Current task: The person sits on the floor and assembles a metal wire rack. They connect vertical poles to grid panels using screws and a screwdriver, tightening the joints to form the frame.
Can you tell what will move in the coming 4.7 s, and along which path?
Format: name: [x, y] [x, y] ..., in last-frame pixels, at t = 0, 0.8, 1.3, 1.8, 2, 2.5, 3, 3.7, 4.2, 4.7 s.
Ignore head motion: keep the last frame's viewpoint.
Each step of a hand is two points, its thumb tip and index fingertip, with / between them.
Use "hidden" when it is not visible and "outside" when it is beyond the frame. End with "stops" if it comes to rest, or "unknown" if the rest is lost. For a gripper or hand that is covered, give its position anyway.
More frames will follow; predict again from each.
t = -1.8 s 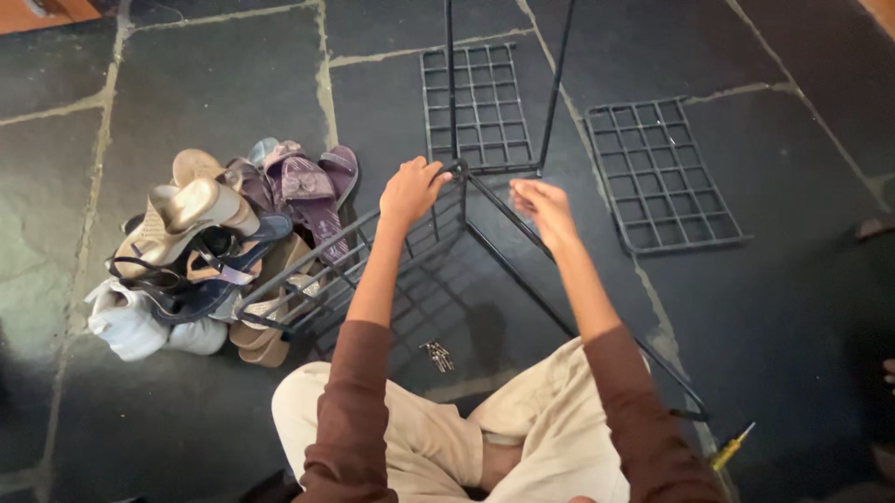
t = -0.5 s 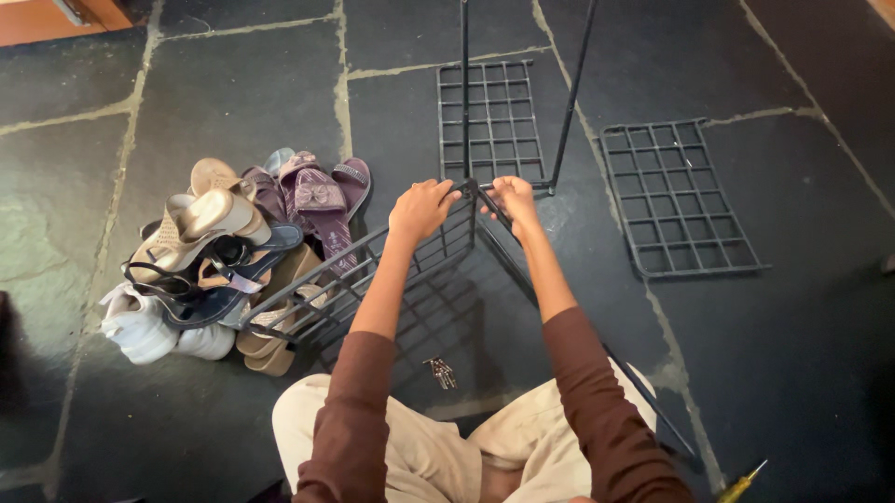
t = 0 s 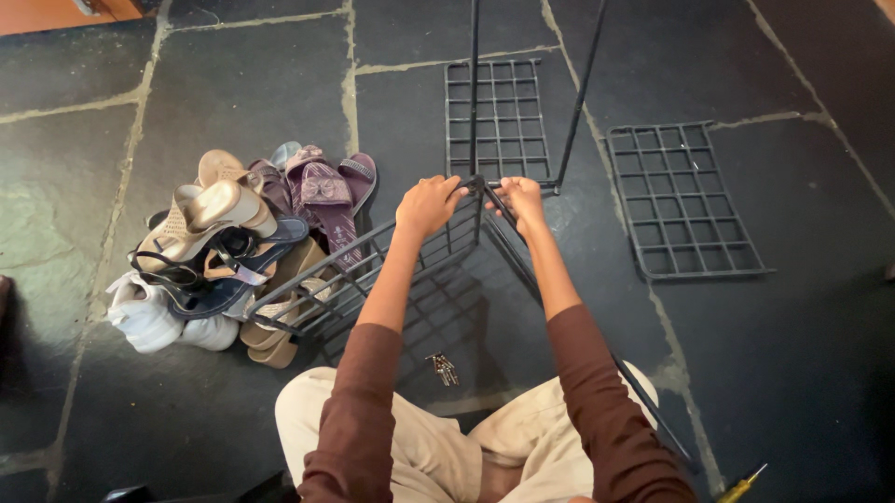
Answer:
black U-shaped metal pole frame: [576, 314] [597, 302] [603, 297] [607, 294] [605, 295] [599, 302] [604, 291] [601, 293] [598, 295] [580, 319]

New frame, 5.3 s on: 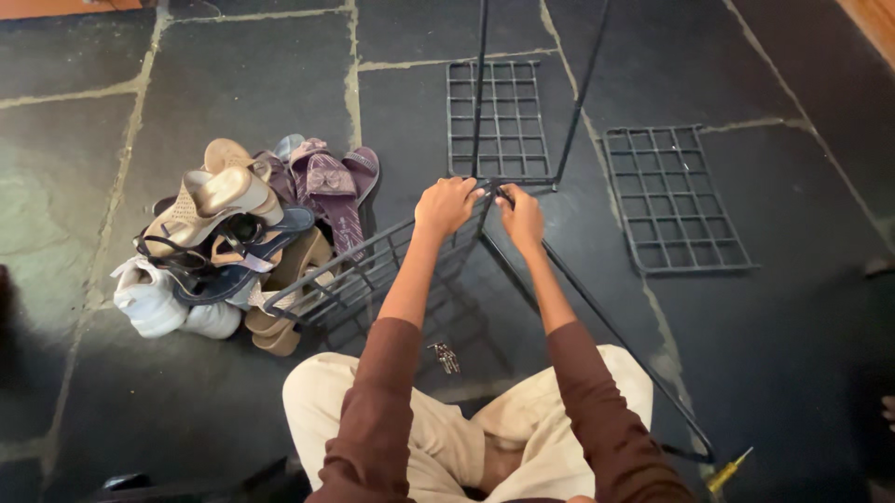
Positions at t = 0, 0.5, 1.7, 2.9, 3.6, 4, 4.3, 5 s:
black wire grid panel: [378, 270] [417, 265] [437, 256] [432, 268] [441, 256] [441, 262] [436, 267] [446, 270]
black U-shaped metal pole frame: [587, 319] [627, 330] [588, 261] [599, 275] [609, 244] [606, 253] [608, 269] [614, 278]
left hand: [481, 191]/[469, 192] [526, 185]/[513, 183] [484, 314]/[466, 298] [449, 298]/[456, 324] [454, 295]/[462, 319] [457, 297]/[470, 322] [459, 299]/[475, 325] [441, 333]/[462, 337]
right hand: [497, 199]/[502, 188] [553, 183]/[562, 167] [500, 267]/[501, 252] [529, 253]/[521, 246] [543, 147]/[550, 143] [537, 166]/[546, 158] [541, 194]/[549, 171] [587, 360]/[579, 350]

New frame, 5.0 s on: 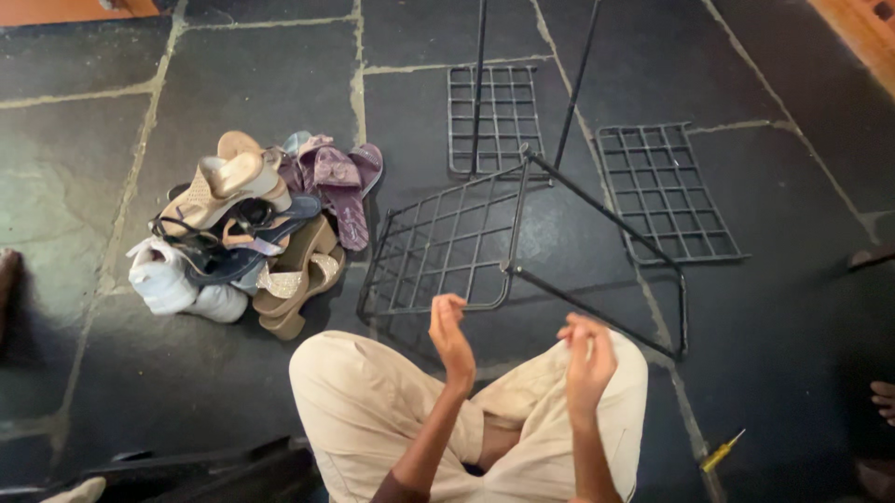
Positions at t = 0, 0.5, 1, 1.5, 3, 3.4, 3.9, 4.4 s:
left hand: [443, 303]/[462, 308] [455, 345]/[489, 327] [462, 344]/[490, 324] [494, 305]/[489, 296] [485, 273]/[485, 268] [489, 275]/[489, 270] [487, 276]/[486, 269] [519, 332]/[519, 319]
right hand: [579, 326]/[572, 318] [483, 377]/[484, 364] [489, 372]/[488, 361] [516, 320]/[521, 310] [524, 301]/[520, 298] [523, 297]/[517, 299] [530, 305]/[516, 298] [545, 334]/[543, 333]

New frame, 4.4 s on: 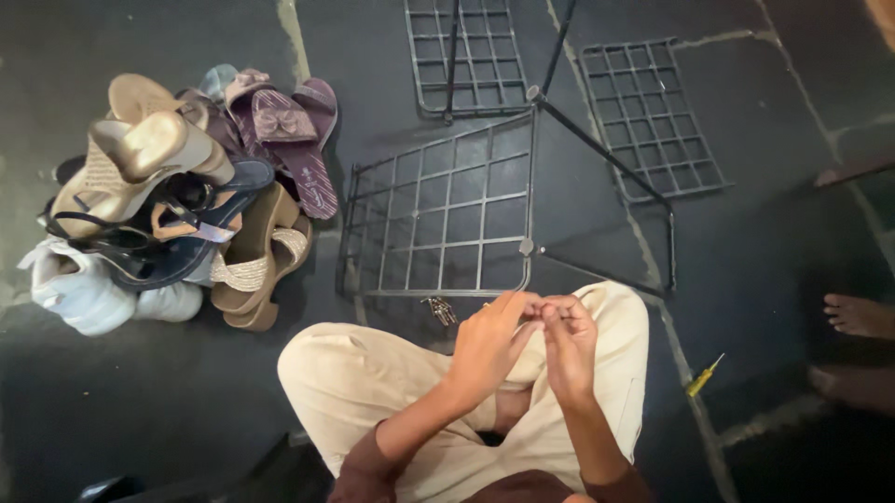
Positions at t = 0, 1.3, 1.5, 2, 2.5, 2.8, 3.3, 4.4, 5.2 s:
black wire grid panel: [442, 214] [443, 217] [442, 221] [419, 224] [417, 222] [412, 222] [415, 228] [405, 211] [400, 225]
black U-shaped metal pole frame: [604, 210] [609, 218] [602, 215] [589, 214] [586, 212] [584, 211] [585, 218] [521, 186] [614, 157]
left hand: [539, 321]/[538, 307] [512, 262]/[514, 255] [515, 265]/[517, 258] [491, 257]/[495, 248] [492, 255]/[496, 247] [488, 256]/[495, 247] [483, 252]/[487, 243] [481, 256]/[489, 253] [465, 272]/[464, 258]
right hand: [551, 308]/[547, 306] [544, 264]/[555, 248] [545, 265]/[548, 257] [535, 260]/[538, 256] [525, 256]/[527, 252] [512, 261]/[516, 256] [481, 279]/[507, 268] [449, 262]/[480, 248] [466, 279]/[473, 287]

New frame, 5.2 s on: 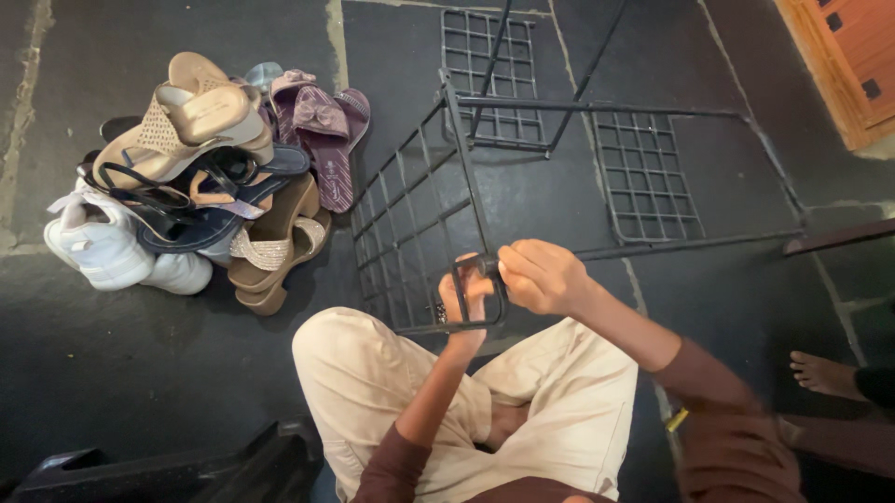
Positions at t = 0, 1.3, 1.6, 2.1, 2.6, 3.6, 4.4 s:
black wire grid panel: [424, 224] [471, 237] [487, 239] [491, 240] [487, 242] [499, 237] [504, 231]
black U-shaped metal pole frame: [629, 179] [608, 229] [621, 238] [639, 242] stops
left hand: [481, 272]/[481, 259] [536, 282]/[535, 270] [551, 279]/[555, 276] [555, 281]/[555, 280] [558, 292]/[551, 280] [563, 280]/[563, 274] [550, 259]/[565, 255]
right hand: [501, 265]/[511, 269] [536, 287]/[557, 269] [555, 289]/[586, 264] [557, 290]/[590, 271] [561, 286]/[592, 270] [563, 285]/[591, 267] [554, 287]/[587, 269]

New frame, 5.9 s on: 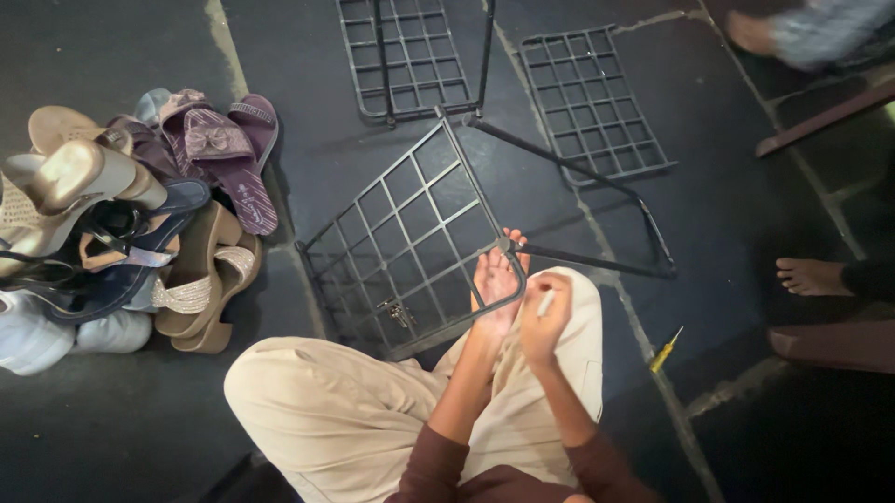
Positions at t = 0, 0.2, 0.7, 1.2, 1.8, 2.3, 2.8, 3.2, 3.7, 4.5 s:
black wire grid panel: [411, 242] [414, 242] [415, 252] [424, 256] [416, 263] [375, 282] [274, 328] [289, 335] [412, 243] [430, 240]
black U-shaped metal pole frame: [585, 210] [591, 208] [600, 220] [601, 220] [597, 221] [521, 184] [385, 120] [314, 137] [429, 42] [433, 30]
left hand: [482, 254]/[506, 232] [482, 253]/[512, 232] [476, 262]/[500, 246] [526, 372]/[530, 366] [519, 139]/[501, 115] [410, 120]/[374, 121] [120, 193]/[89, 238] [29, 217]/[18, 261] [255, 123]/[250, 157] [282, 149]/[272, 174]
right hand: [529, 284]/[537, 273] [501, 290]/[504, 272] [575, 288]/[579, 284] [565, 258]/[566, 258] [558, 270]/[561, 266] [510, 261]/[509, 261] [443, 346]/[420, 340] [455, 339]/[444, 317] [577, 224]/[562, 215] [585, 206]/[572, 203]

